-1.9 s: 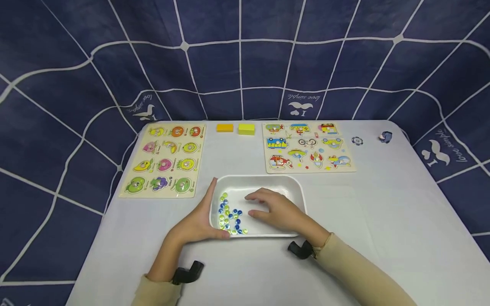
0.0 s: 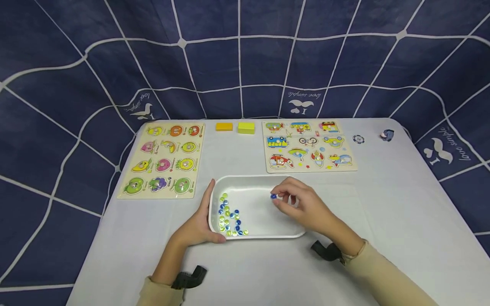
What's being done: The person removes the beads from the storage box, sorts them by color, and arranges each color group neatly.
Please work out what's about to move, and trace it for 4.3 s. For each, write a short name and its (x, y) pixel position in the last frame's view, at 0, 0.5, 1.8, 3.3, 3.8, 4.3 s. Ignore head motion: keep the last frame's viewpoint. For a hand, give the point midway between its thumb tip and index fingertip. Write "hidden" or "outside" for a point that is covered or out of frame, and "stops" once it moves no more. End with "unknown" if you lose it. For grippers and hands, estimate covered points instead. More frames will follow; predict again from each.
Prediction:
blue glass bead: (273, 196) (315, 176) (311, 184) stops
green glass bead: (246, 232) (246, 232) (246, 232) (245, 232) (244, 230) (245, 217)
right hand: (271, 201) (313, 181) (315, 181) (242, 237) (240, 236) (244, 222)

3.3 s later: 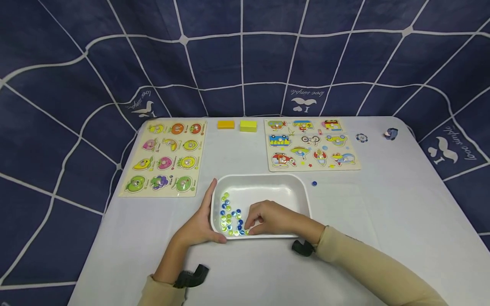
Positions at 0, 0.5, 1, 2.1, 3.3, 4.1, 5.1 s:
green glass bead: (247, 231) (246, 229) (247, 216) (316, 194) hidden (315, 195) (315, 195)
right hand: (244, 237) (242, 235) (246, 221) (316, 198) (302, 193) (235, 216) (233, 216)

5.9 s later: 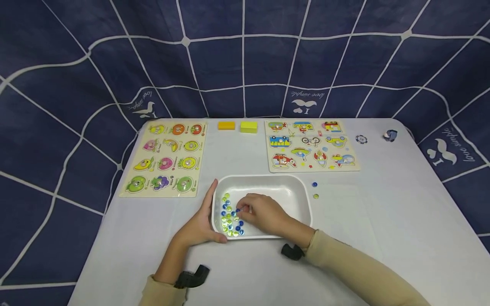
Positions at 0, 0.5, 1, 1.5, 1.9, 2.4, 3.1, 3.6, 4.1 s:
blue glass bead: (238, 210) (262, 197) (317, 172) (323, 180) (322, 181) (321, 185) stops
right hand: (234, 216) (260, 203) (316, 176) (323, 183) (322, 185) (324, 183) (271, 195) (240, 212) (235, 220)

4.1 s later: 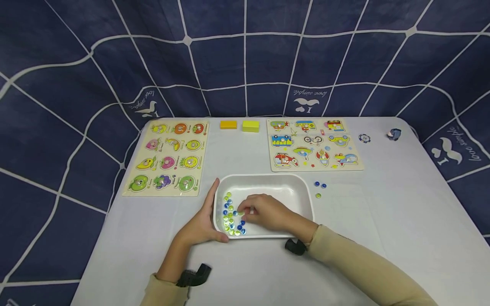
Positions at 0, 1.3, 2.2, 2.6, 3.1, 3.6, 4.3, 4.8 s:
green glass bead: (241, 213) (270, 194) (326, 194) stops
right hand: (237, 220) (267, 199) (325, 197) (326, 198) (305, 192) (251, 206) (237, 221) (237, 222)

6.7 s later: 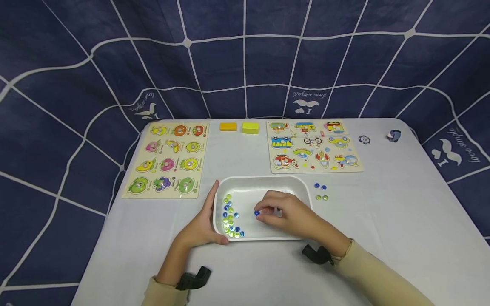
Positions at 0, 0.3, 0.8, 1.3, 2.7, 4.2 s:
blue glass bead: (256, 212) (281, 199) (319, 180) (331, 180) (330, 188) (330, 188)
right hand: (254, 219) (279, 205) (319, 183) (330, 183) (326, 177) (229, 224)

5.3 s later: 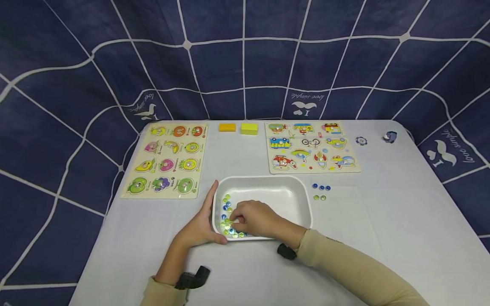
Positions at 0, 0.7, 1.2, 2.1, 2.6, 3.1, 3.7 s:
green glass bead: (232, 222) (238, 212) (289, 186) (331, 194) stops
right hand: (228, 228) (234, 217) (288, 192) (331, 197) (331, 200) (328, 189) (269, 206)

